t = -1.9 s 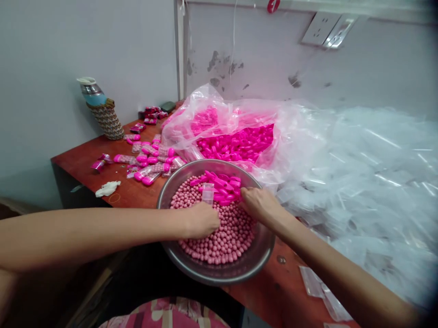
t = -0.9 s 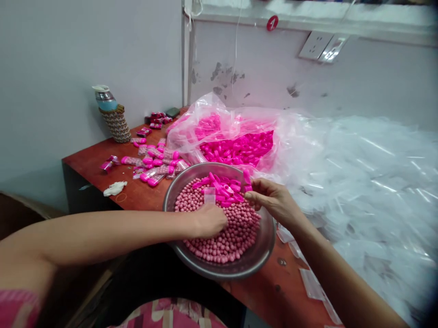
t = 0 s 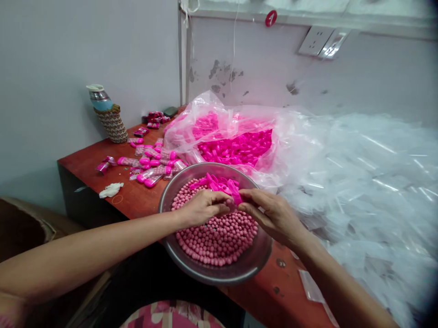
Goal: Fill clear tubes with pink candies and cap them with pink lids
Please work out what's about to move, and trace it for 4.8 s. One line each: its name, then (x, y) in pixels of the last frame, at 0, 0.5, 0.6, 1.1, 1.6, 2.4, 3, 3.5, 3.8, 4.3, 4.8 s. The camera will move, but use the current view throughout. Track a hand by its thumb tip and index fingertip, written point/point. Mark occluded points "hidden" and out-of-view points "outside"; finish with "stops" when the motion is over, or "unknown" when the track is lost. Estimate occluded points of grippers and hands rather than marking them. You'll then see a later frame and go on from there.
clear plastic tube: (228, 203) (223, 196) (224, 193) (229, 199) (230, 198) (221, 203) (218, 198) (217, 194) (191, 138) hidden hidden
pink flip-top lid: (236, 196) (241, 189) (250, 185) (249, 188) (239, 188) (230, 200) (228, 187) (223, 185) (198, 130) hidden hidden
clear plastic tube: (207, 197) (207, 197) (207, 197) (207, 197) (207, 197) (207, 197) (207, 197) (207, 197) (207, 197) (204, 197) (204, 189)
left hand: (233, 208)/(235, 212) (223, 198)/(229, 199) (225, 198)/(232, 199) (229, 202)/(236, 201) (233, 199)/(237, 194) (223, 204)/(224, 212) (223, 195)/(227, 193) (223, 195)/(223, 195) (197, 141)/(199, 135) (200, 183)/(205, 184) (212, 195)/(205, 204)
right hand: (243, 205)/(236, 199) (245, 199)/(241, 192) (250, 195)/(246, 188) (251, 197)/(245, 188) (246, 197)/(241, 188) (236, 207)/(236, 211) (227, 205)/(231, 177) (219, 201)/(224, 177) (229, 190)/(235, 164) (202, 201)/(211, 195) (208, 188)/(208, 190)

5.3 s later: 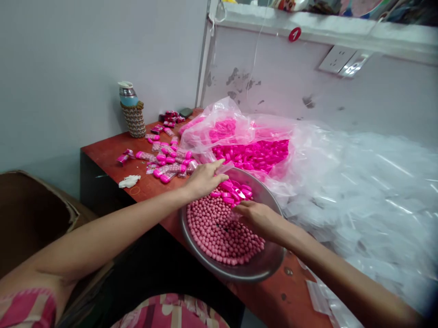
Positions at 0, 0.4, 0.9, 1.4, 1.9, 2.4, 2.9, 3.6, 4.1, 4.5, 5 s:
clear plastic tube: (235, 215) (230, 205) (222, 188) (224, 193) (221, 195) (216, 198) (219, 202) (217, 199) (218, 205) (215, 203) hidden
pink flip-top lid: hidden hidden hidden hidden hidden (230, 215) (226, 197) (227, 195) (231, 203) (227, 201) hidden
clear plastic tube: (224, 168) (227, 184) stops
left hand: (227, 176)/(228, 165) (211, 176)/(217, 168) (221, 192)/(225, 187) (223, 200)/(228, 195) (224, 197)/(225, 195) (222, 197)/(223, 195) (223, 207)/(229, 208) (219, 199)/(228, 192) (224, 207)/(232, 199) (221, 207)/(230, 206) (204, 151)/(206, 142)
right hand: (239, 214)/(235, 216) (201, 218)/(198, 218) (219, 200)/(220, 195) (257, 188)/(253, 191) (248, 199)/(249, 200) (226, 204)/(220, 201) (233, 203)/(225, 192) (239, 202)/(230, 188) (237, 195)/(225, 198) (226, 197)/(217, 202) (228, 186)/(231, 184)

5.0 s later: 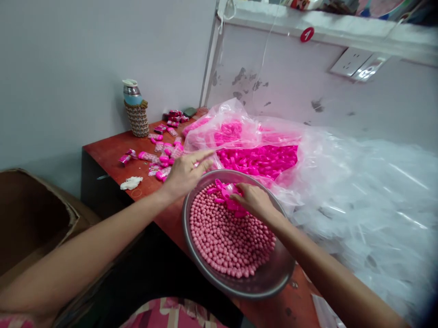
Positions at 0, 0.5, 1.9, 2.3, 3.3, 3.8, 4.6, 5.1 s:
clear plastic tube: (232, 190) (233, 194) (233, 208) (232, 215) (228, 205) (230, 218) (235, 221) (229, 224)
pink flip-top lid: hidden hidden hidden hidden (241, 208) (239, 216) (244, 219) (240, 223)
left hand: (212, 158)/(214, 148) (232, 202)/(234, 196) (232, 214)/(236, 210) (239, 220)/(239, 222) (231, 209)/(234, 205) (234, 220)/(241, 221) (234, 222)/(243, 217) (232, 225)/(244, 223)
right hand: (233, 193)/(237, 191) (241, 195)/(229, 193) (232, 219)/(234, 212) (248, 220)/(236, 214) (244, 211)/(244, 208) (239, 224)/(242, 219) (252, 218)/(244, 210) (239, 218)/(229, 220)

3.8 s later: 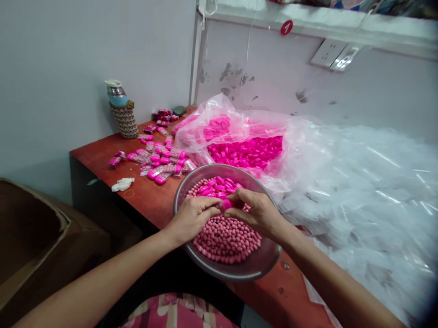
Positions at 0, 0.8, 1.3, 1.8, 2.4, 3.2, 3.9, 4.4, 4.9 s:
clear plastic tube: hidden hidden hidden (299, 232) (283, 223) (243, 216) (211, 210) (221, 210) (219, 198)
clear plastic tube: hidden hidden hidden hidden (291, 231) (202, 197) (212, 209) (218, 217) (218, 217)
left hand: (221, 210)/(228, 210) (222, 211)/(230, 206) (220, 213)/(231, 211) (208, 137)/(201, 117) (276, 226)/(266, 210) (194, 198)/(196, 196) (208, 206)/(214, 190) (222, 212)/(225, 211) (220, 204)/(222, 202)
right hand: (226, 212)/(230, 207) (238, 206)/(231, 199) (226, 207)/(216, 210) (289, 212)/(285, 213) (286, 231)/(279, 211) unknown

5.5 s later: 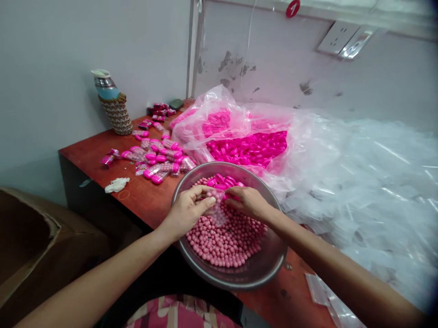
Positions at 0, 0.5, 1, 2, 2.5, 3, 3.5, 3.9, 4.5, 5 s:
clear plastic tube: (214, 195) (213, 200) (213, 209) (212, 215) (211, 211) (213, 218) hidden hidden hidden hidden
clear plastic tube: (220, 217) (220, 217) (220, 217) (220, 217) (220, 217) (218, 217) (216, 218) (227, 213) (222, 210) (215, 208)
pink flip-top lid: (225, 197) (226, 198) (219, 207) (224, 211) (230, 206) (224, 214) hidden hidden hidden hidden
left hand: (219, 198)/(218, 193) (220, 198)/(218, 195) (219, 206)/(225, 200) (218, 216)/(230, 208) (219, 210)/(228, 201) (220, 215)/(231, 206) (188, 143)/(188, 125) (200, 193)/(206, 181) (194, 189)/(201, 182) (215, 211)/(221, 200)
right hand: (226, 200)/(224, 198) (229, 203)/(225, 195) (230, 212)/(218, 201) (228, 219)/(226, 214) (250, 210)/(240, 196) (223, 210)/(214, 209) (217, 212)/(224, 207) (228, 211)/(228, 211) (196, 229)/(197, 227) (213, 221)/(216, 213)

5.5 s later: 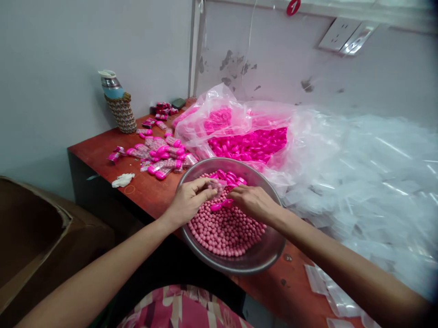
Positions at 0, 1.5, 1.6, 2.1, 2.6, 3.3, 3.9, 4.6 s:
clear plastic tube: (214, 187) hidden hidden (214, 199) (213, 198) hidden hidden hidden
pink flip-top lid: (221, 205) (219, 201) (220, 192) (227, 197) (222, 195) hidden hidden hidden
clear plastic tube: hidden hidden hidden hidden hidden (293, 229) (259, 191) hidden
left hand: (218, 191)/(222, 184) (216, 203)/(223, 203) (215, 197)/(222, 191) (218, 202)/(227, 192) (215, 199)/(222, 193) (228, 176)/(226, 166) (247, 198)/(248, 191) (203, 183)/(208, 180)
right hand: (233, 200)/(230, 201) (222, 206)/(214, 192) (223, 202)/(216, 185) (244, 188)/(221, 191) (221, 184)/(210, 192) (300, 232)/(285, 221) (267, 195)/(265, 181) (206, 207)/(204, 210)

